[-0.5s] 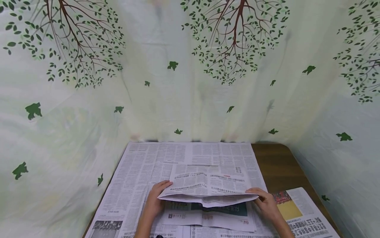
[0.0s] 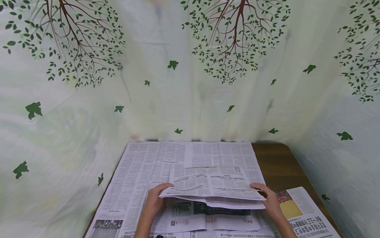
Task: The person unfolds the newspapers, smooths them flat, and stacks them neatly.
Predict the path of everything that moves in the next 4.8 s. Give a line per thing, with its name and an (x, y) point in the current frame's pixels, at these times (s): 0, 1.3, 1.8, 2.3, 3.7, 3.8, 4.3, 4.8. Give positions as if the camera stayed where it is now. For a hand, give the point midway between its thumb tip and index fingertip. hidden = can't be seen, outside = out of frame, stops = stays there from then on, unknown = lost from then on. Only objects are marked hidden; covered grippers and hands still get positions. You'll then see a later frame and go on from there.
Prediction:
newspaper with blue cartoon illustration: (211, 196) (212, 196) (213, 196) (212, 192) (212, 189) stops
left hand: (167, 187) (163, 182) (167, 178) (169, 180) stops
right hand: (246, 189) (246, 186) (243, 184) (242, 182) (242, 186) stops

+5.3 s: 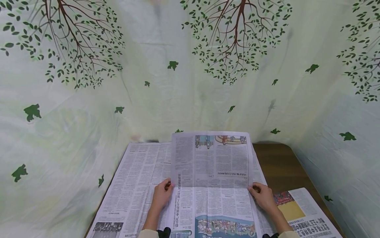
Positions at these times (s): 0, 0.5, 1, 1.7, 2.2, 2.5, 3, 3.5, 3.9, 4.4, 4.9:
left hand: (168, 182) (168, 182) (168, 181) (169, 179) (186, 189) (205, 198) (217, 200) (222, 200) (224, 199) (231, 204) (240, 197)
right hand: (244, 188) (243, 186) (244, 186) (244, 185) (244, 185) (244, 184) (244, 185) (242, 190) (246, 197) stops

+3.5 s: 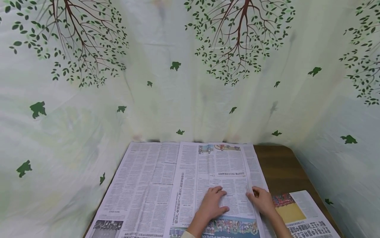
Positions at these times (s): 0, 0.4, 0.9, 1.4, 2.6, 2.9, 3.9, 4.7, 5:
left hand: (223, 200) (225, 199) (232, 204) (240, 198) (237, 196) (234, 196) (227, 189) (229, 192) (229, 191)
right hand: (242, 191) (246, 198) (247, 197) (245, 198) (238, 202) (241, 201) (246, 196) (241, 198) (241, 196)

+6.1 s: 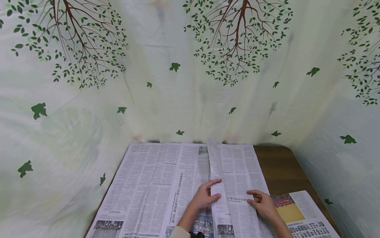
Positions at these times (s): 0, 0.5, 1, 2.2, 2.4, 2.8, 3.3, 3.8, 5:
newspaper with blue cartoon illustration: (215, 188) (215, 188) (215, 188) (214, 188) (213, 188) (212, 188) (210, 189) (206, 188) (199, 188)
left hand: (215, 187) (208, 186) (201, 186) (182, 185) (179, 185) (173, 186) (168, 188) (160, 190) (142, 190)
right hand: (242, 196) (241, 194) (243, 192) (246, 193) (247, 193) (248, 194) (249, 194) (251, 193) (256, 194)

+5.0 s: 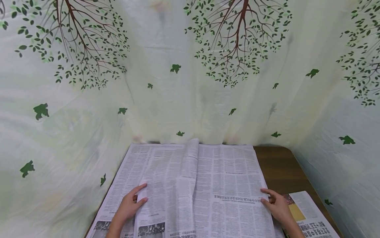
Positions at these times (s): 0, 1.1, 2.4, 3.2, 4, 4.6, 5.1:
newspaper with blue cartoon illustration: (199, 189) (192, 189) (190, 188) stops
left hand: (142, 191) (123, 197) (106, 200) (103, 199) (101, 200) (106, 201) (110, 199)

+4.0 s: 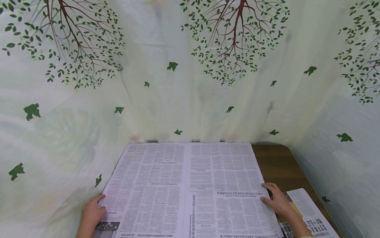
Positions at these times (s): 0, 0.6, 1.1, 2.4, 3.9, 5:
left hand: (97, 201) (103, 202) (107, 199) (130, 202) (150, 198) unknown
right hand: (255, 190) (256, 192) (256, 193) (260, 197) (274, 218) (277, 212)

